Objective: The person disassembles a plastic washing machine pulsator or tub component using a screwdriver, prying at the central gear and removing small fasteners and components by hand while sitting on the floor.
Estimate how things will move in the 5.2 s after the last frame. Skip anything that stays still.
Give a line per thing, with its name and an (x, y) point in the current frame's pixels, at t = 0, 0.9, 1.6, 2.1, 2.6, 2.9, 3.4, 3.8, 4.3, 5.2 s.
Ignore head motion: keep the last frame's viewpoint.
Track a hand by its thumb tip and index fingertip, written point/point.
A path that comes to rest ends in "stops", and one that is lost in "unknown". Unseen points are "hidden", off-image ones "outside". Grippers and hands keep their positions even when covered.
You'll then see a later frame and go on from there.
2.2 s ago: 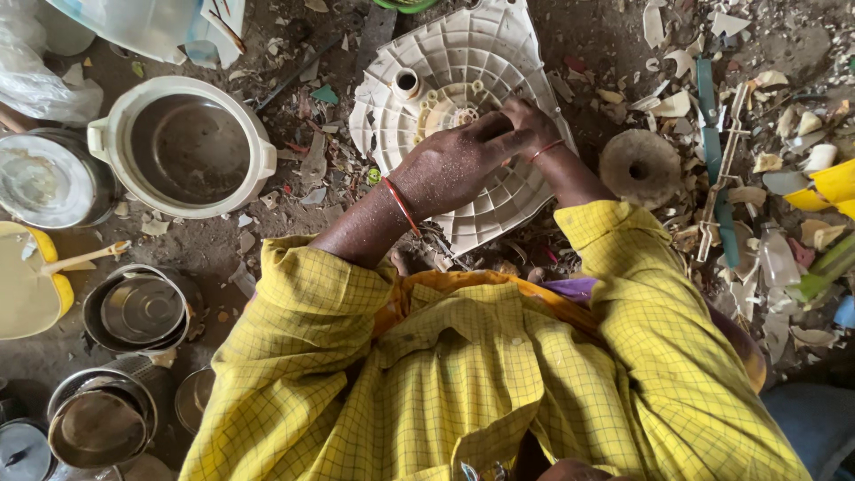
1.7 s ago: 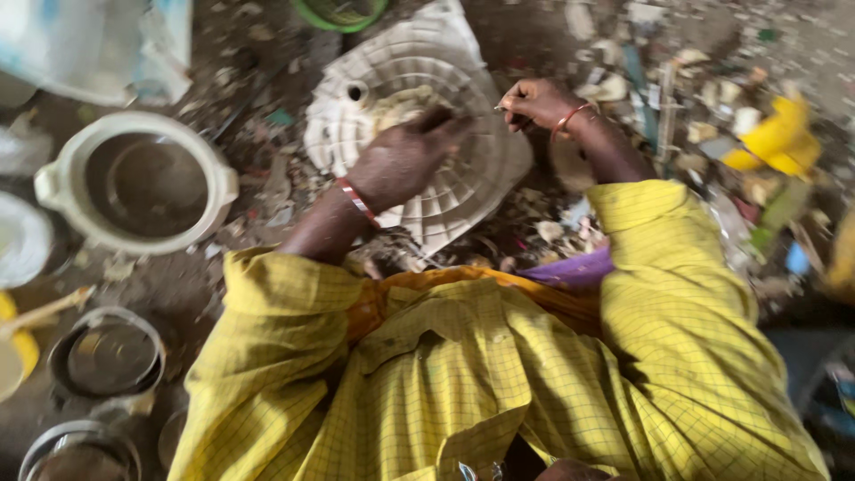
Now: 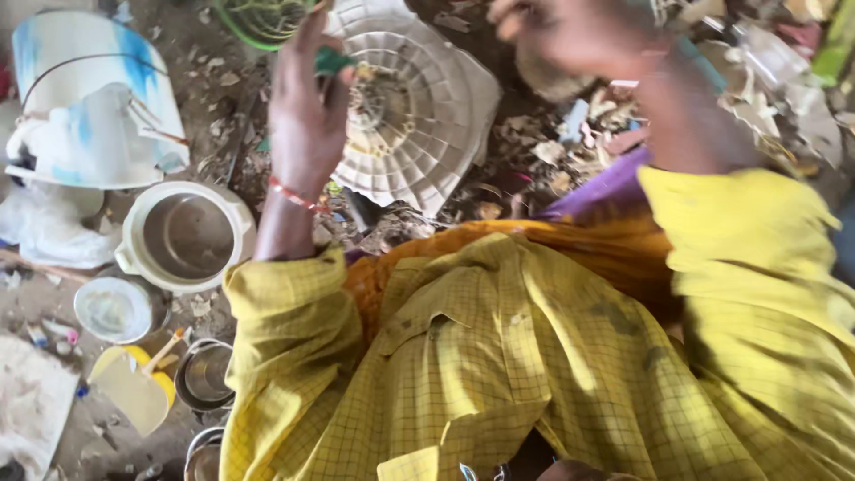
green-handled screwdriver: (334, 63) (369, 68) (370, 68) (369, 65) (373, 66) (373, 65) (375, 69) (369, 71) (383, 69) (383, 72)
left hand: (347, 64)/(319, 6) (372, 65)/(351, 3) (373, 67)/(350, 10) (376, 65)/(352, 10) (374, 70)/(356, 11) (374, 75)/(358, 18) (377, 78)/(362, 29) (376, 75)/(353, 30) (387, 72)/(372, 29) (387, 75)/(374, 29)
right hand: (479, 48)/(472, 25) (399, 101)/(398, 94) (400, 101)/(402, 93) (402, 98)/(408, 93) (406, 95)/(413, 94) (407, 95)/(412, 95) (405, 98)/(410, 94) (408, 98)/(413, 96) (428, 95)/(436, 90) (429, 93)/(436, 96)

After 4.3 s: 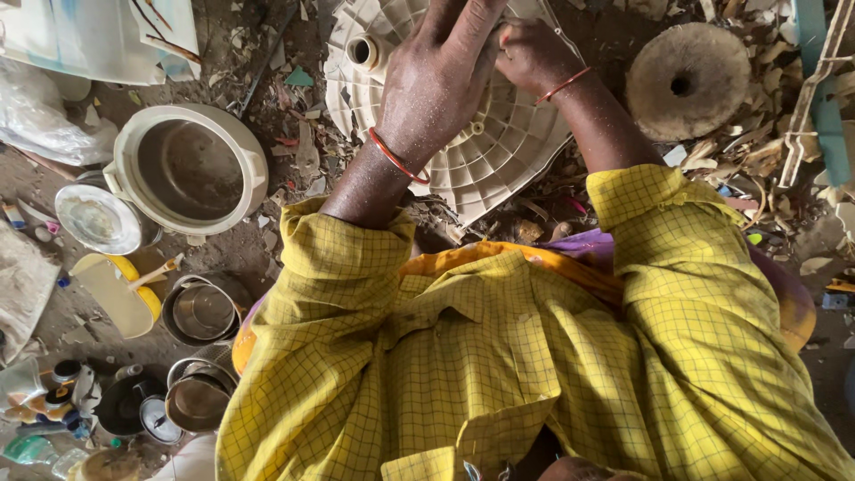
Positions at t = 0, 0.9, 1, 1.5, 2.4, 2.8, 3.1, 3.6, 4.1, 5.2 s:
left hand: (494, 38)/outside (493, 41)/outside (494, 42)/outside (495, 27)/outside (474, 34)/(473, 23) (482, 43)/(482, 34) (472, 46)/(468, 37) (520, 60)/(530, 53) outside outside
right hand: (498, 57)/(507, 54) (500, 56)/(506, 60) (499, 56)/(504, 60) (489, 55)/(494, 52) (481, 70)/(479, 59) (483, 63)/(485, 57) (490, 64)/(491, 60) (477, 59)/(468, 54) (473, 50)/(462, 33) (472, 68)/(467, 50)

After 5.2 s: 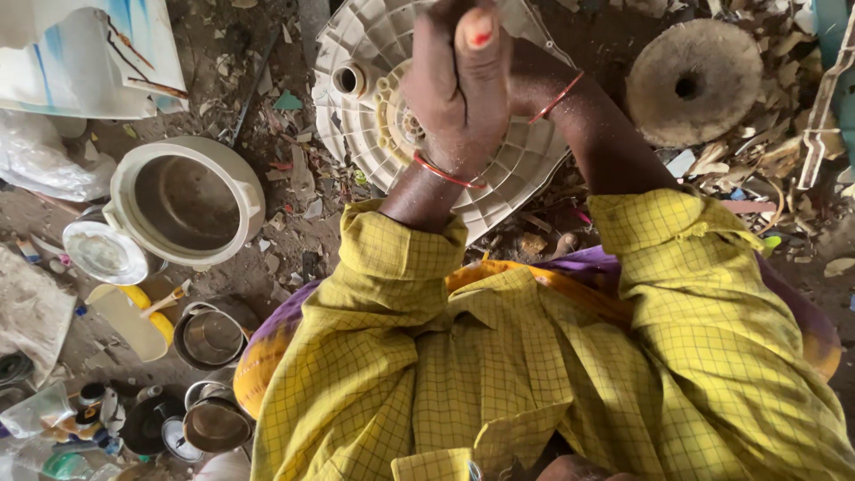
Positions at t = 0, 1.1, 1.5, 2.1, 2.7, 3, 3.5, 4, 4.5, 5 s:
white ribbed washing machine tub part: (438, 114) (451, 120) (413, 130) (432, 123) (446, 118) (451, 115) (460, 113) (464, 112) stops
green-handled screwdriver: hidden (334, 190) (313, 223) (314, 221) (317, 218) (318, 217) (320, 217) (313, 220) (321, 215) (325, 214)
left hand: (485, 27)/(479, 3) (291, 260)/(286, 237) (280, 290)/(267, 283) (286, 287)/(274, 278) (288, 285)/(275, 277) (290, 285)/(277, 277) (291, 286)/(277, 277) (287, 281)/(269, 273) (300, 280)/(276, 263) (302, 285)/(284, 268)
right hand: (452, 89)/(446, 71) (533, 42)/(566, 29) (485, 47)/(510, 8) (484, 47)/(501, 0) (489, 45)/outside (485, 43)/outside (490, 43)/outside (487, 49)/(500, 4) (475, 57)/(490, 12) (474, 62)/(487, 13)

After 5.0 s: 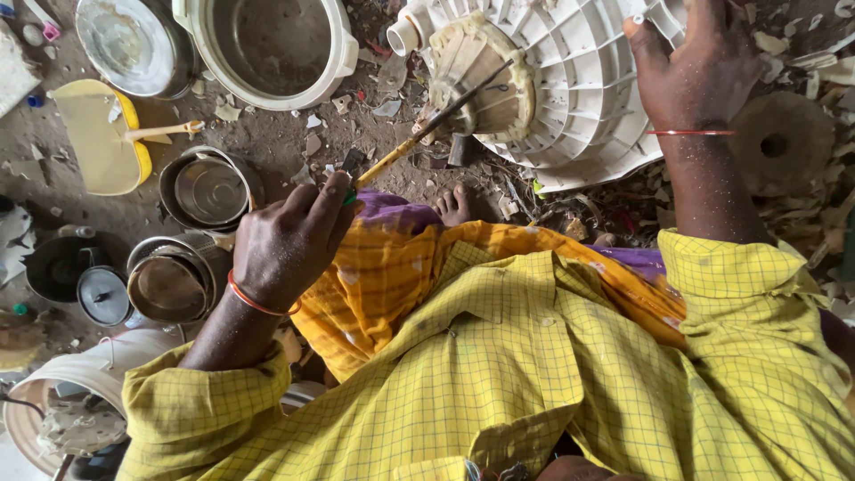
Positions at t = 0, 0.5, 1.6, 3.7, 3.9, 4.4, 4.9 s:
white ribbed washing machine tub part: (541, 80) (535, 81) (519, 69) (519, 59) stops
green-handled screwdriver: (417, 136) (417, 145) (435, 142) outside (645, 247) (257, 300) (222, 306)
left hand: (357, 206)/(344, 179) (360, 205)/(357, 192) (380, 213)/(378, 213) (427, 200)/(436, 152) (429, 282)/(436, 237) (309, 361)/(291, 313) (275, 289)/(279, 291)
right hand: (635, 41)/outside (638, 35)/outside (638, 34)/outside outside (690, 246)/(667, 224) (363, 315)/(363, 255) (556, 100)/(542, 102)

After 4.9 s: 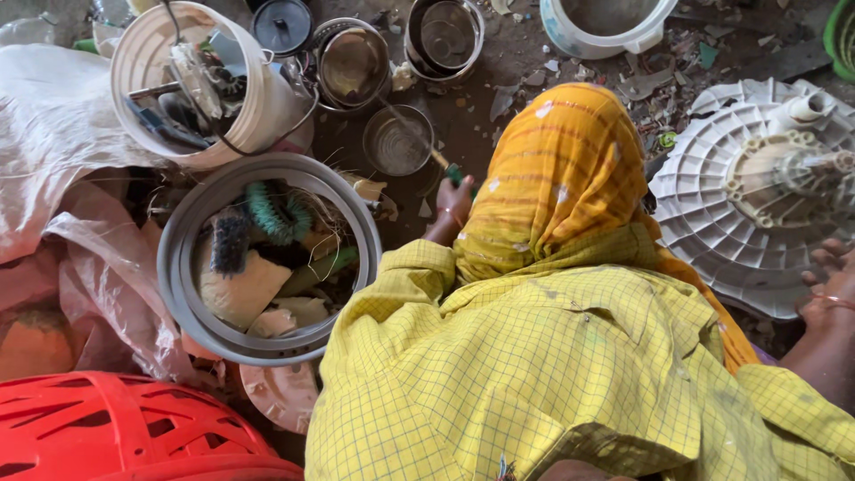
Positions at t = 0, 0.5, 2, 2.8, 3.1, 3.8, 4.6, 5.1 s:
white ribbed washing machine tub part: (768, 194) (768, 194) (768, 194) (781, 223) (780, 232) (811, 218) outside outside
left hand: (473, 169)/(466, 174) (433, 180)/(419, 180) (554, 78)/(550, 53) outside outside (831, 101)/(832, 85) (819, 181)/(833, 154) outside/(805, 162)
right hand: outside/(839, 231) outside/(845, 230) outside outside outside outside outside outside

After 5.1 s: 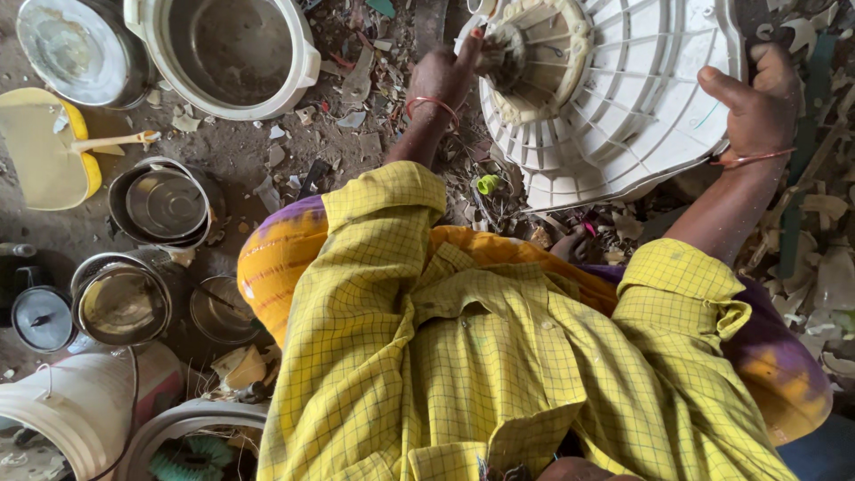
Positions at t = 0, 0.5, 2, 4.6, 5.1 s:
white ribbed washing machine tub part: (601, 83) (597, 89) (586, 114) (531, 131) (531, 131)
green-handled screwdriver: hidden hidden hidden (211, 344) (207, 309)
left hand: (479, 36)/(459, 58) (469, 40)/(451, 82) (546, 96)/(555, 63) (257, 316)/(253, 316) (258, 322)/(257, 317)
right hand: (710, 79)/(725, 57) (697, 80)/(715, 69) (689, 138)/(722, 142) unknown

